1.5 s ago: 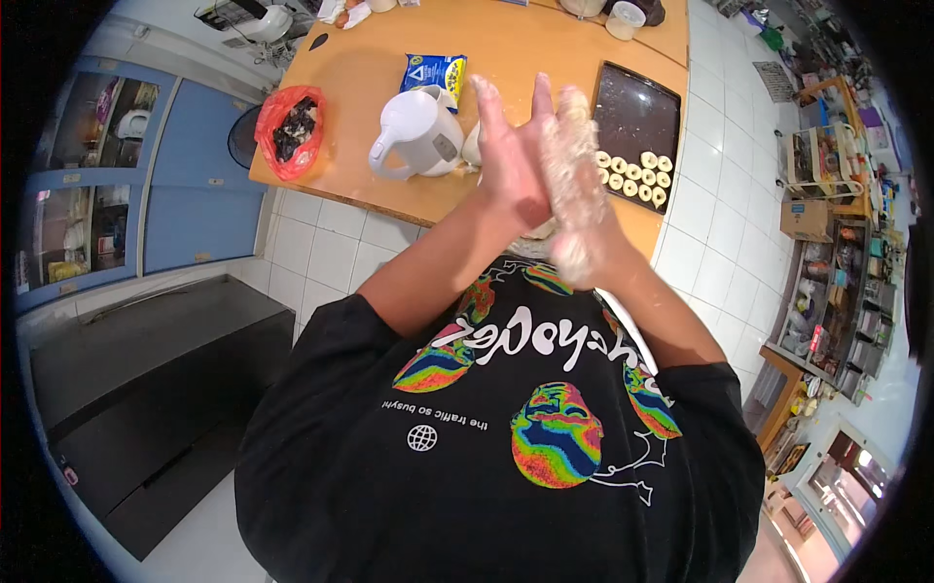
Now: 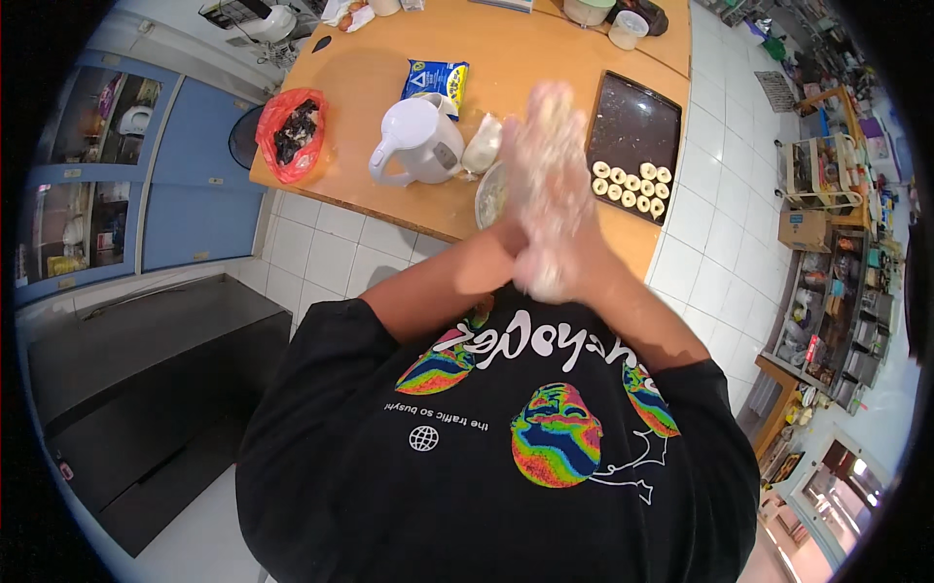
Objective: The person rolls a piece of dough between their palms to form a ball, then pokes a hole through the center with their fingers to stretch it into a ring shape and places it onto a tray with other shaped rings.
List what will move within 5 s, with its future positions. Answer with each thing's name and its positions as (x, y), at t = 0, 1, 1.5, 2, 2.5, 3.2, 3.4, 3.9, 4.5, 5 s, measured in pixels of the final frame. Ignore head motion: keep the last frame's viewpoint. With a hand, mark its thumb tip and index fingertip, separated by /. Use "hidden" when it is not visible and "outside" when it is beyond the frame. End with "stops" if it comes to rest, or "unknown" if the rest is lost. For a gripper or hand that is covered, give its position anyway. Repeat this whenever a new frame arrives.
small piece of dough: hidden hidden (520, 188) hidden hidden hidden (501, 191) hidden hidden hidden
left hand: (466, 255)/(500, 92) (460, 143)/(543, 116) (461, 118)/(531, 119) (478, 102)/(545, 113) (495, 124)/(570, 142) (505, 131)/(576, 158) (473, 113)/(561, 135) (483, 140)/(545, 138) (473, 127)/(544, 99) (449, 99)/(527, 96)
right hand: (511, 241)/(520, 132) (492, 285)/(498, 151) (498, 189)/(509, 129) (465, 276)/(459, 140) (505, 165)/(530, 116) unknown

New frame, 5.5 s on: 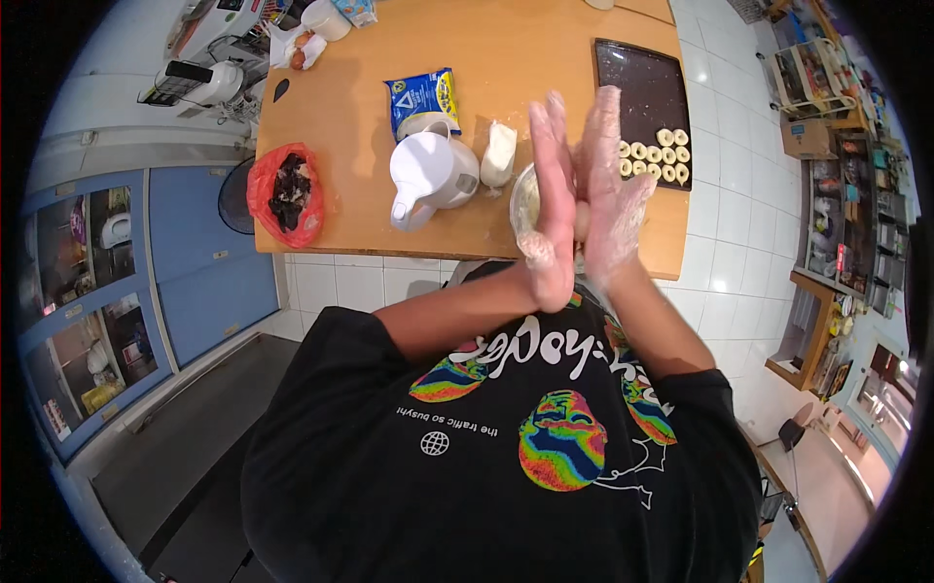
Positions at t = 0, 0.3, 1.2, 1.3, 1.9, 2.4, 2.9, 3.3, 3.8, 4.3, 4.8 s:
small piece of dough: (581, 220) (587, 228) hidden hidden (481, 194) (465, 221) (479, 216) (482, 212) (512, 193) (508, 205) (509, 191)
left hand: (485, 237)/(531, 104) (530, 265)/(563, 129) (539, 164)/(600, 129) (527, 157)/(589, 135) (414, 141)/(512, 109) (405, 173)/(479, 147) (429, 165)/(496, 149) (429, 164)/(496, 148) (443, 136)/(528, 111) (424, 148)/(519, 100) (425, 140)/(509, 103)
right hand: (587, 183)/(599, 103) (636, 169)/(601, 108) (540, 267)/(534, 152) (528, 264)/(530, 138) (609, 182)/(624, 152) (543, 205)/(555, 181) (541, 210)/(554, 191) (548, 205)/(556, 180) (648, 195)/(569, 181) (527, 272)/(522, 214) (562, 210)/(542, 191)

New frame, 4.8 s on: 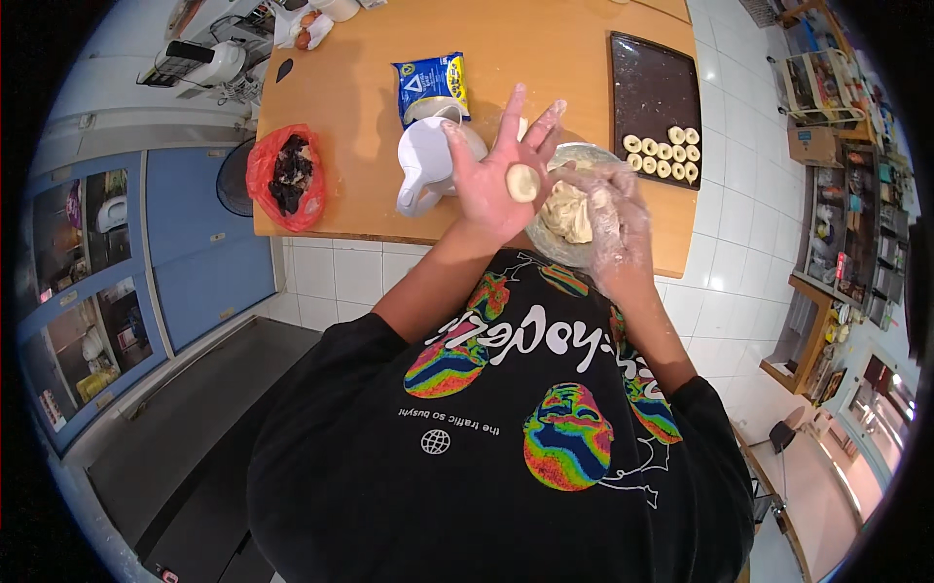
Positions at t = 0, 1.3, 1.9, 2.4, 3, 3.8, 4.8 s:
small piece of dough: (522, 182) (533, 194) (540, 195) (534, 198) (554, 217) (600, 237) (608, 227)
left hand: (438, 125)/(526, 92) (438, 136)/(525, 83) (457, 141)/(533, 79) (439, 137)/(523, 89) (469, 158)/(539, 107) (520, 190)/(571, 113) (499, 185)/(570, 101)
right hand: (579, 206)/(558, 184) (539, 244)/(544, 199) (571, 220)/(547, 203) (548, 252)/(544, 204) (563, 264)/(555, 223) (603, 299)/(600, 245) (611, 275)/(618, 224)

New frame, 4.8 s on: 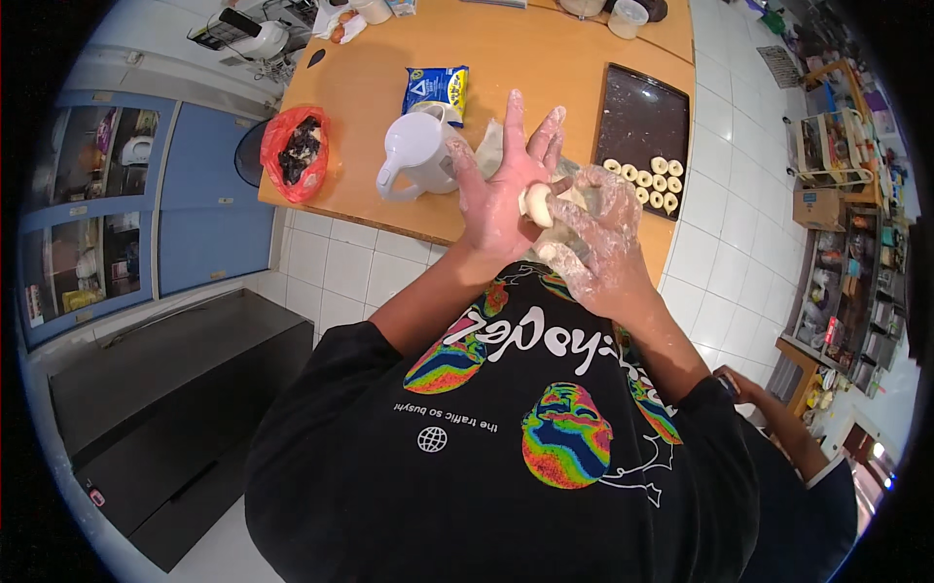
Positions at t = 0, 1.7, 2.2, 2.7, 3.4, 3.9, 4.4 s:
small piece of dough: (539, 204) (574, 181) (586, 189) (576, 188) (575, 189) (575, 189) (566, 190)
left hand: (432, 144)/(523, 98) (497, 150)/(521, 125) (553, 192)/(564, 173) (548, 188)/(555, 169) (555, 193)/(557, 168) (547, 189)/(551, 170) (548, 205)/(553, 176)
right hand: (541, 255)/(551, 206) (638, 194)/(573, 177) (615, 196)/(582, 171) (602, 195)/(586, 179) (587, 205)/(585, 179) (606, 190)/(593, 174) (601, 186)/(585, 172)

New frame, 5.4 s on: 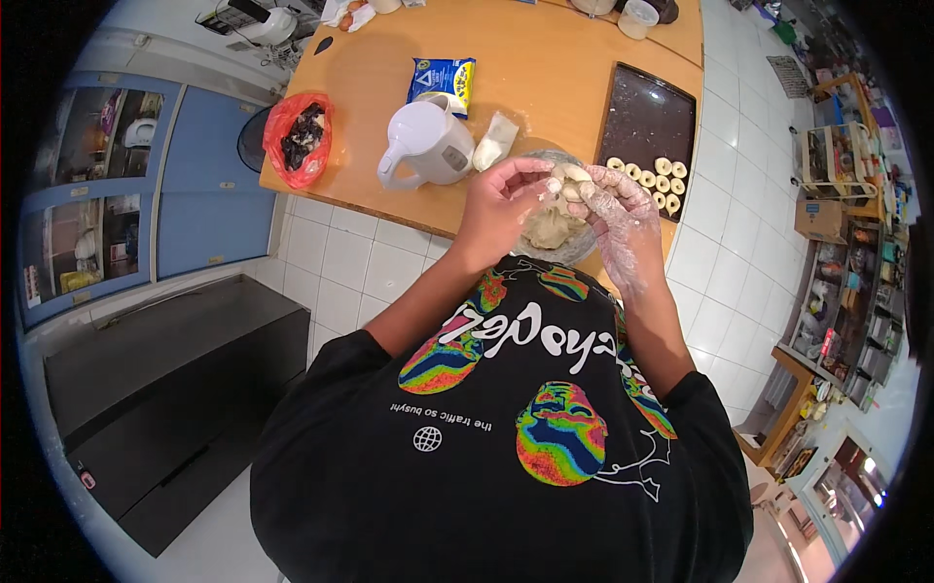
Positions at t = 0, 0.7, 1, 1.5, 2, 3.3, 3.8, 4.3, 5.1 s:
small piece of dough: (571, 181) (559, 183) (553, 179) (534, 182) (552, 185) (642, 167) (641, 165) (641, 163) (648, 160)
left hand: (548, 187)/(549, 170) (536, 182)/(523, 141) (530, 175)/(508, 132) (518, 175)/(502, 138) (539, 180)/(534, 146) (634, 164)/(635, 151) (640, 161)/(642, 147) (634, 166)/(641, 148) (583, 171)/(586, 150)
right hand: (587, 190)/(582, 172) (575, 194)/(573, 173) (566, 191)/(571, 164) (548, 195)/(557, 173) (561, 197)/(572, 182) (647, 173)/(648, 170) (646, 182)/(649, 177) (646, 187)/(646, 172) (634, 195)/(636, 189)

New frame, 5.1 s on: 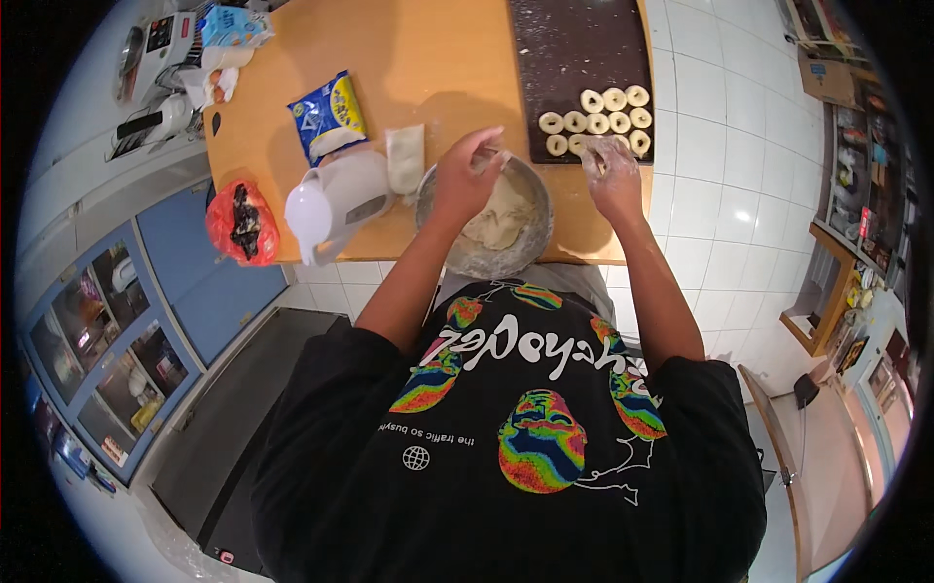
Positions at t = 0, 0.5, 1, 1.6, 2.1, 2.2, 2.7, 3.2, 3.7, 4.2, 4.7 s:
large lump of dough: (499, 216) (484, 200) (489, 194) (494, 189) (491, 191) (491, 188) (485, 204) (492, 190) (491, 192) (485, 193) (455, 218)
left hand: (505, 159)/(500, 130) (427, 206)/(416, 186) (437, 199)/(432, 186) (441, 198)/(436, 184) (437, 200)/(434, 186) (435, 199)/(431, 187) (438, 203)/(435, 194) (437, 201)/(433, 192) (435, 201)/(429, 191) stops
right hand: (584, 155)/(585, 143) (486, 216)/(490, 196) (501, 203)/(497, 186) (502, 202)/(499, 187) (506, 210)/(495, 197) (506, 209)/(499, 197) (508, 209)/(515, 191) (504, 208)/(501, 196) (510, 210)/(501, 200) (507, 206)/(499, 192) (477, 205)/(479, 191)

